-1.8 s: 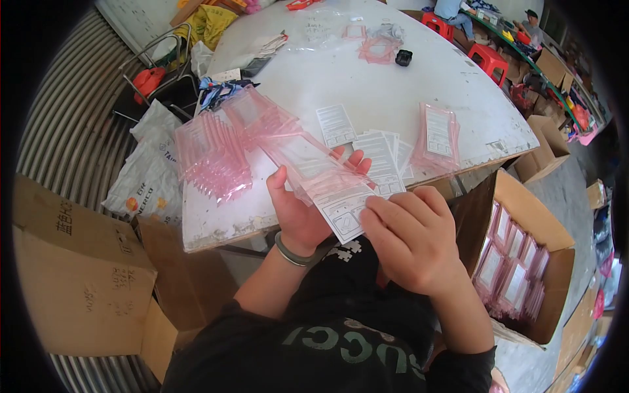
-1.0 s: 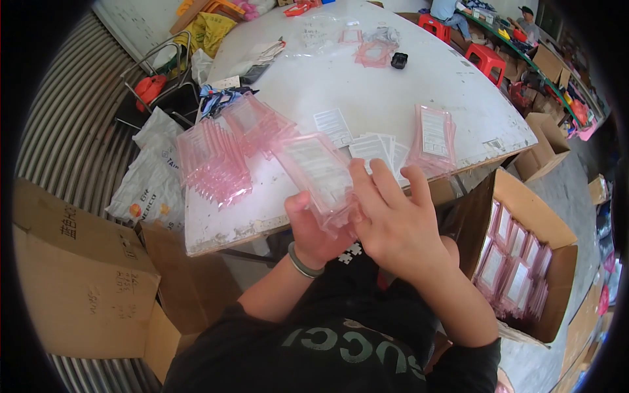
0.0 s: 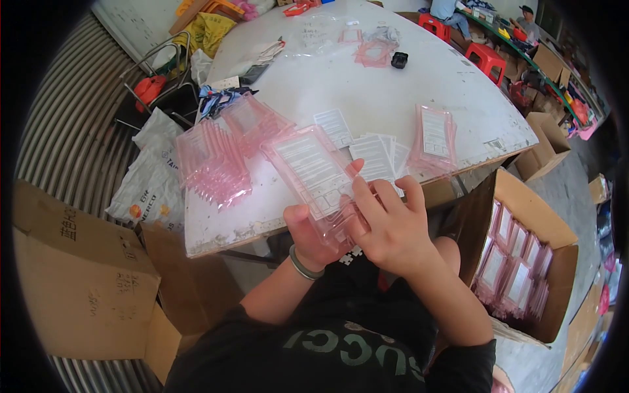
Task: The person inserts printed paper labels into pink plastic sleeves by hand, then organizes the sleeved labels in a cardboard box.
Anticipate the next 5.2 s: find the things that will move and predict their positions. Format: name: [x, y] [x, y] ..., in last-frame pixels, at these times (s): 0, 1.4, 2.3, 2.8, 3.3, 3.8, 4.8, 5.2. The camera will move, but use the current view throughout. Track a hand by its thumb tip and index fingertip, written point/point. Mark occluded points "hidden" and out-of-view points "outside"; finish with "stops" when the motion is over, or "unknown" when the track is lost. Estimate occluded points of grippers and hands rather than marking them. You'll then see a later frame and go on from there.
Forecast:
pink plastic sleeve: [314, 181] [437, 135] stops
printed paper label: [314, 175] [438, 132] stops
pink plastic sleeve: [248, 119] [312, 133] [299, 165] [294, 173] [287, 167] [287, 171] [334, 142] [293, 177]
left hand: [292, 205]/[355, 161] [267, 131]/[321, 132] [282, 164]/[320, 151] [297, 181]/[294, 148] [281, 182]/[314, 132] [308, 185]/[312, 133] [282, 171]/[313, 143] [266, 195]/[319, 146]
right hand: [358, 221]/[365, 207] [320, 204]/[323, 157] [327, 209]/[334, 177] [326, 222]/[331, 180] [307, 251]/[302, 184] [304, 256]/[308, 179] [370, 200]/[369, 166] [365, 210]/[345, 196]

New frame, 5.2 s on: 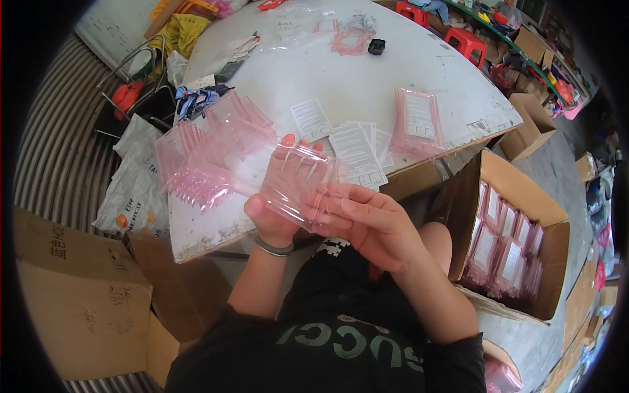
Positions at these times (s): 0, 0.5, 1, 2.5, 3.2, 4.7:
pink plastic sleeve: [270, 172] [280, 163] [283, 165] [298, 170] [301, 171] [423, 115]
printed paper label: [356, 154] [352, 155] [385, 146] [301, 165] [301, 164] [422, 111]
pink plastic sleeve: [225, 117] [225, 117] [225, 117] [225, 117] [225, 117] [229, 104]
left hand: [243, 193]/[296, 137] [236, 155]/[292, 144] [243, 154]/[295, 143] [266, 170]/[332, 141] [261, 179]/[315, 139] [254, 117]/[207, 108]
right hand: [347, 200]/[325, 187] [373, 189]/[369, 186] [415, 158]/[409, 147] [346, 213]/[348, 194] [339, 213]/[346, 200] [376, 205]/[377, 193]

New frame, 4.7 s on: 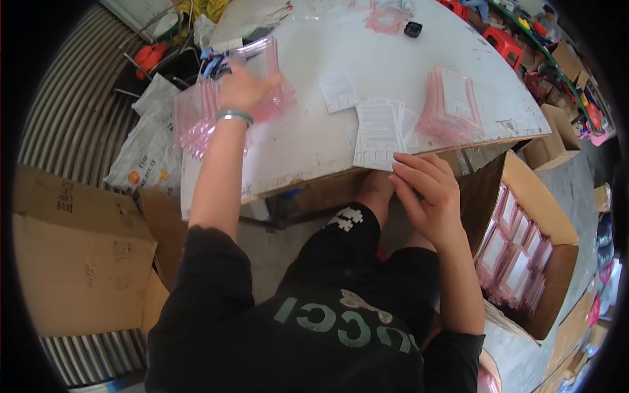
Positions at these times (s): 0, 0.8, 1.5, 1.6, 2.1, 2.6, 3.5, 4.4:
pink plastic sleeve: [255, 64] [358, 160] [358, 179] [363, 180] [347, 175] [339, 161] [277, 138] [285, 138]
printed paper label: [377, 135] [377, 135] [377, 135] [377, 135] [377, 135] [377, 135] [377, 135] [368, 116]
left hand: [281, 79]/[232, 66] [334, 147]/[351, 131] [344, 169]/[378, 144] [357, 177]/[383, 150] [327, 155]/[350, 133] [333, 144]/[341, 114] [255, 129]/[297, 117] [250, 130]/[302, 120]
right hand: [397, 181]/[400, 168] [380, 213]/[393, 162] [394, 240]/[400, 216] [396, 237]/[401, 217] [376, 224]/[379, 217] [336, 253]/[357, 181] [383, 185]/[380, 163] [426, 143]/[428, 130]

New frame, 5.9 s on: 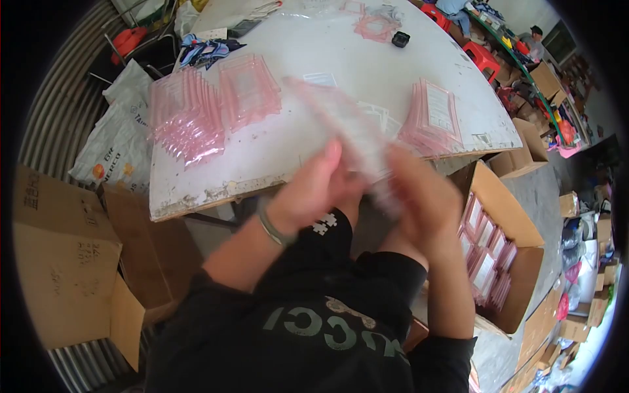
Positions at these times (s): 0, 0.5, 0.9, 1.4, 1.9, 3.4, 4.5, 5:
pink plastic sleeve: [344, 138] [443, 113] stops
printed paper label: [349, 133] [443, 110] stops
pink plastic sleeve: [244, 86] [254, 85] [250, 86] [318, 160] [336, 162] [298, 148] [282, 132] [280, 131]
printed paper label: [370, 140] [370, 140] [370, 140] [370, 140] [370, 140] [370, 140] [371, 134] [396, 139]
left hand: [330, 139]/[354, 121] [256, 77]/[227, 69] [250, 74]/[230, 60] [297, 123]/[333, 109] [287, 136]/[343, 137] [279, 144]/[321, 132] [244, 120]/[300, 122] [242, 118]/[299, 121]
right hand: [395, 192]/[394, 157] [406, 170]/[415, 149] [376, 199]/[381, 183] [352, 204]/[354, 180] [377, 219]/[382, 196] [318, 239]/[314, 184] [380, 164]/[378, 162] [406, 163]/[400, 154]

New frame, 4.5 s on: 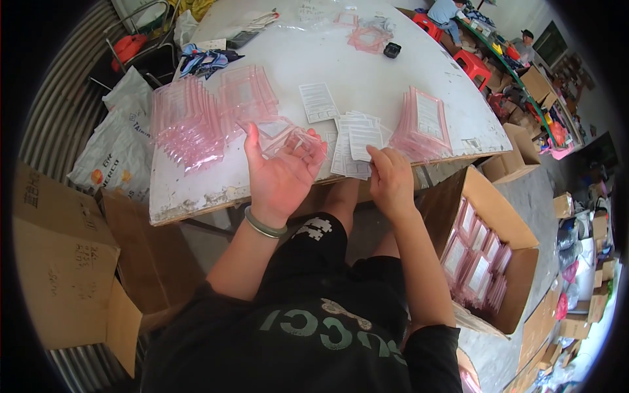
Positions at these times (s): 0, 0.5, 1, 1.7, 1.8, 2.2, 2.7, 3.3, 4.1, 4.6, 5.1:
pink plastic sleeve: [280, 139] [279, 138] [282, 139] [302, 145] [305, 147] [310, 153] [319, 155] [321, 158] [330, 151] [430, 116] [430, 116]
printed paper label: [364, 140] [387, 144] [343, 178] [305, 155] [311, 156] [315, 163] [322, 163] [325, 167] [332, 147] [430, 112] [431, 113]
pink plastic sleeve: [244, 93] [244, 93] [244, 93] [244, 93] [244, 93] [244, 93] [244, 93] [244, 93] [244, 93] [245, 87] [279, 131]
left hand: [246, 126]/[298, 129] [244, 124]/[297, 128] [241, 127]/[306, 120] [254, 141]/[326, 125] [264, 147]/[329, 134] [258, 161]/[332, 134] [265, 157]/[343, 136] [277, 171]/[342, 133] [309, 173]/[357, 144] [264, 96]/[234, 93] [261, 115]/[278, 92]
right hand: [373, 168]/[371, 167] [397, 166]/[391, 158] [384, 211]/[391, 190] [351, 209]/[351, 189] [349, 212]/[352, 194] [351, 211]/[345, 185] [364, 208]/[363, 192] [362, 215]/[357, 190] [352, 216]/[344, 185] [416, 162]/[424, 139] [302, 182]/[305, 148]

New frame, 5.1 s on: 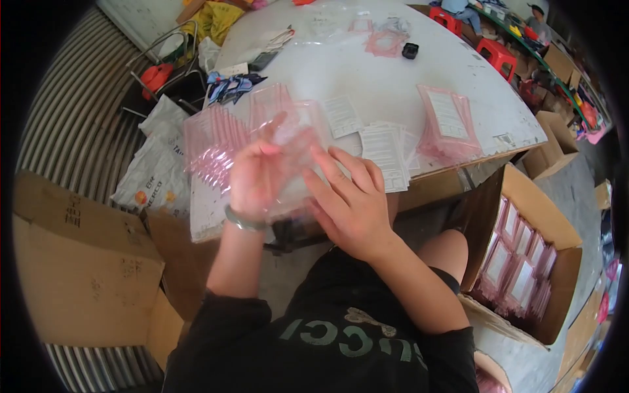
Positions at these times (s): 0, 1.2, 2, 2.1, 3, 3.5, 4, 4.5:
pink plastic sleeve: [293, 155] [306, 174] [292, 166] [292, 164] [294, 176] [294, 184] [304, 194] [304, 192]
printed paper label: [383, 155] [383, 155] [381, 155] [394, 154] [307, 191] [305, 197] [313, 203] [311, 190]
left hand: [273, 143]/[290, 116] [261, 168]/[330, 140] [255, 151]/[306, 141] [255, 150]/[304, 141] [251, 166]/[325, 143] [244, 191]/[333, 147] [257, 190]/[340, 154] [261, 193]/[347, 156]
right hand: [318, 202]/[312, 171] [309, 268]/[313, 201] [398, 177]/[395, 172] [425, 168]/[415, 159] [356, 240]/[340, 216] [343, 246]/[334, 226] [350, 250]/[340, 226] [351, 242]/[342, 226]

